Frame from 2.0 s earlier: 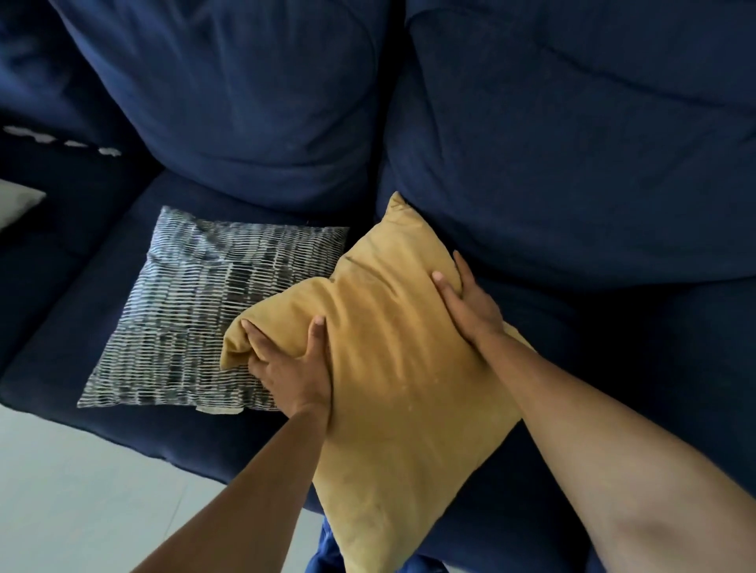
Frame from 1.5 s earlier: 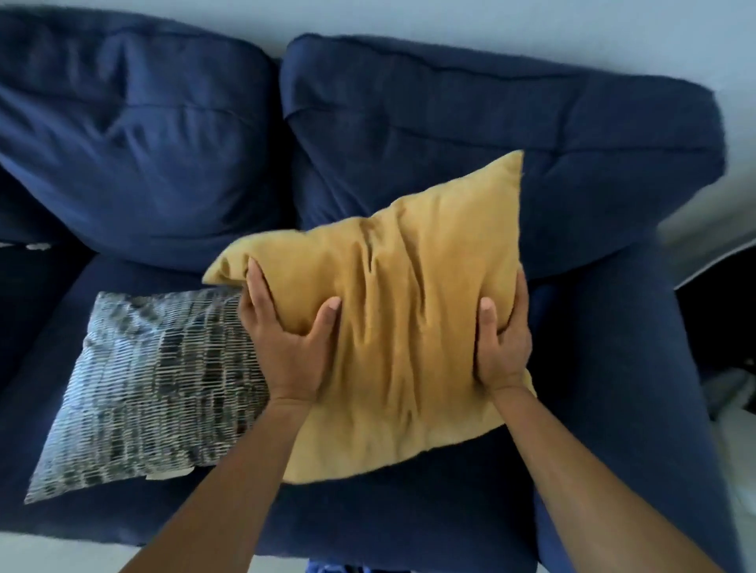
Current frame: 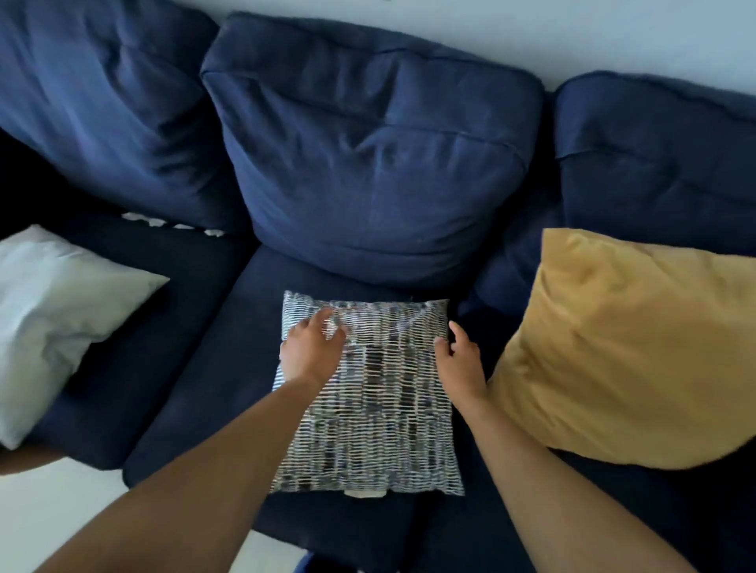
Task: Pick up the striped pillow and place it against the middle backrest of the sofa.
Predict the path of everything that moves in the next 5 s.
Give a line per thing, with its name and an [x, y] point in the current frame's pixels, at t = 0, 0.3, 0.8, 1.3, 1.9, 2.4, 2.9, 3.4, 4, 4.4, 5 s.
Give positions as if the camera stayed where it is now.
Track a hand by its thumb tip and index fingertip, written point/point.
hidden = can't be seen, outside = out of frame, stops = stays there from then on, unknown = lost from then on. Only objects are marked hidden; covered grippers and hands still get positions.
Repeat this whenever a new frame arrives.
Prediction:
black and white striped pillow: [369, 392] [358, 391] [356, 295] [359, 246] [363, 237] [365, 239] [375, 242] [372, 245] [369, 241] [356, 225] [365, 229]
left hand: [341, 326]/[329, 308] [337, 329]/[284, 314] [310, 274]/[267, 238] [307, 183]/[261, 159] [289, 166]/[278, 146] [319, 193]/[314, 161] [318, 208]/[308, 180] [330, 209]/[327, 179] [310, 187]/[292, 155] [280, 155]/[275, 143] [359, 240]/[354, 205]
right hand: [439, 336]/[450, 321] [416, 342]/[455, 340] [416, 292]/[462, 269] [453, 232]/[501, 226] [473, 213]/[512, 201] [454, 217]/[480, 190] [456, 238]/[479, 208] [436, 234]/[458, 200] [446, 228]/[468, 197] [451, 199]/[454, 201] [370, 238]/[371, 204]

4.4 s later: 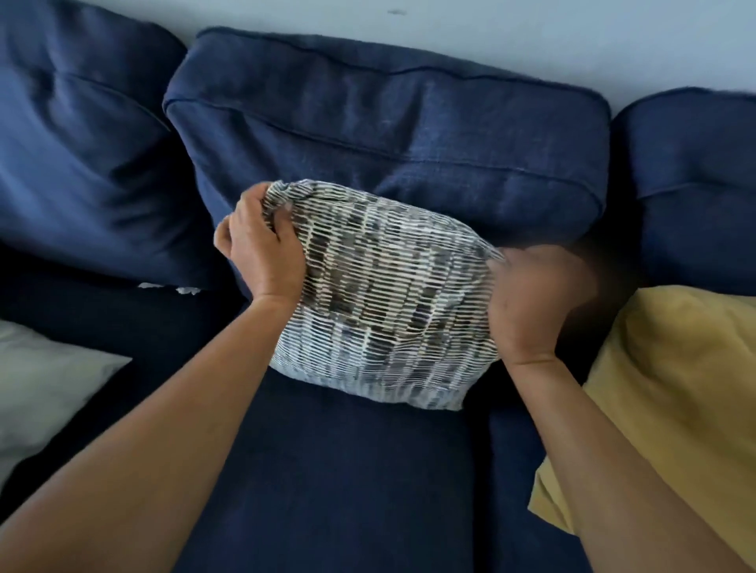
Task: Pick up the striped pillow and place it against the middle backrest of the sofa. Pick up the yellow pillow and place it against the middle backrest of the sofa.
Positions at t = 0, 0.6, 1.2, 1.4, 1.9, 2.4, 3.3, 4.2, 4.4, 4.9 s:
yellow pillow: [691, 416] [691, 416] [691, 416] [691, 416] [691, 416] [691, 416] [746, 422] outside [751, 410] [748, 404]
left hand: [275, 207]/[266, 191] [382, 307]/[373, 264] [399, 274]/[385, 221] [329, 242]/[309, 196] [360, 268]/[353, 223] [368, 276]/[351, 221] outside/[684, 316] outside outside outside
right hand: [506, 254]/[508, 255] [399, 308]/[401, 266] [407, 280]/[429, 233] [446, 265]/[468, 221] [441, 281]/[446, 238] [543, 302]/[565, 268] outside outside outside outside

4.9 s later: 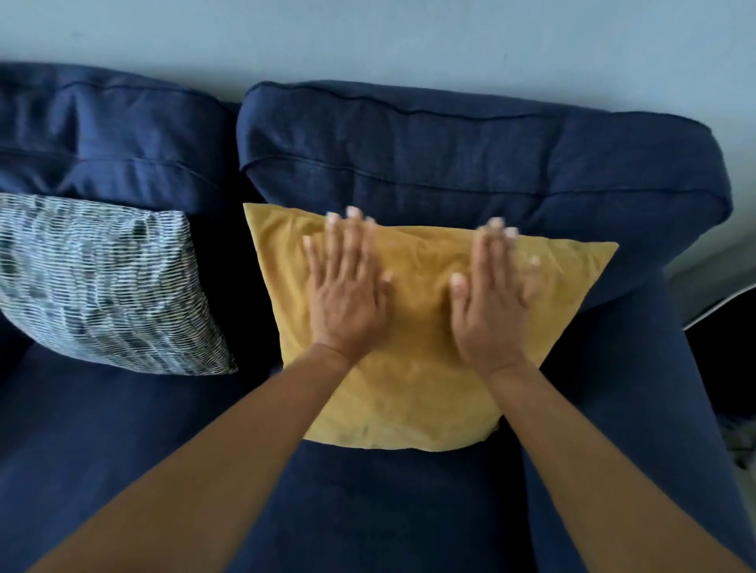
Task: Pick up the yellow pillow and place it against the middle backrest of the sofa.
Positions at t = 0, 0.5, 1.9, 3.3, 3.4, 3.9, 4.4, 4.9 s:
yellow pillow: [416, 328] [409, 323] [410, 318] [415, 334] [410, 340] [414, 325] [411, 318] [404, 315]
left hand: [384, 270]/[365, 225] [312, 241]/[282, 200] [398, 305]/[388, 260] [354, 237]/[334, 237] [350, 231]/[333, 244] [338, 223]/[330, 220] [382, 269]/[371, 222] [432, 345]/[429, 280]
right hand: [462, 273]/[490, 231] [502, 266]/[532, 230] [414, 304]/[423, 260] [506, 259]/[519, 244] [509, 259]/[512, 265] [521, 244]/[524, 243] [428, 285]/[433, 240] [502, 262]/[518, 225]

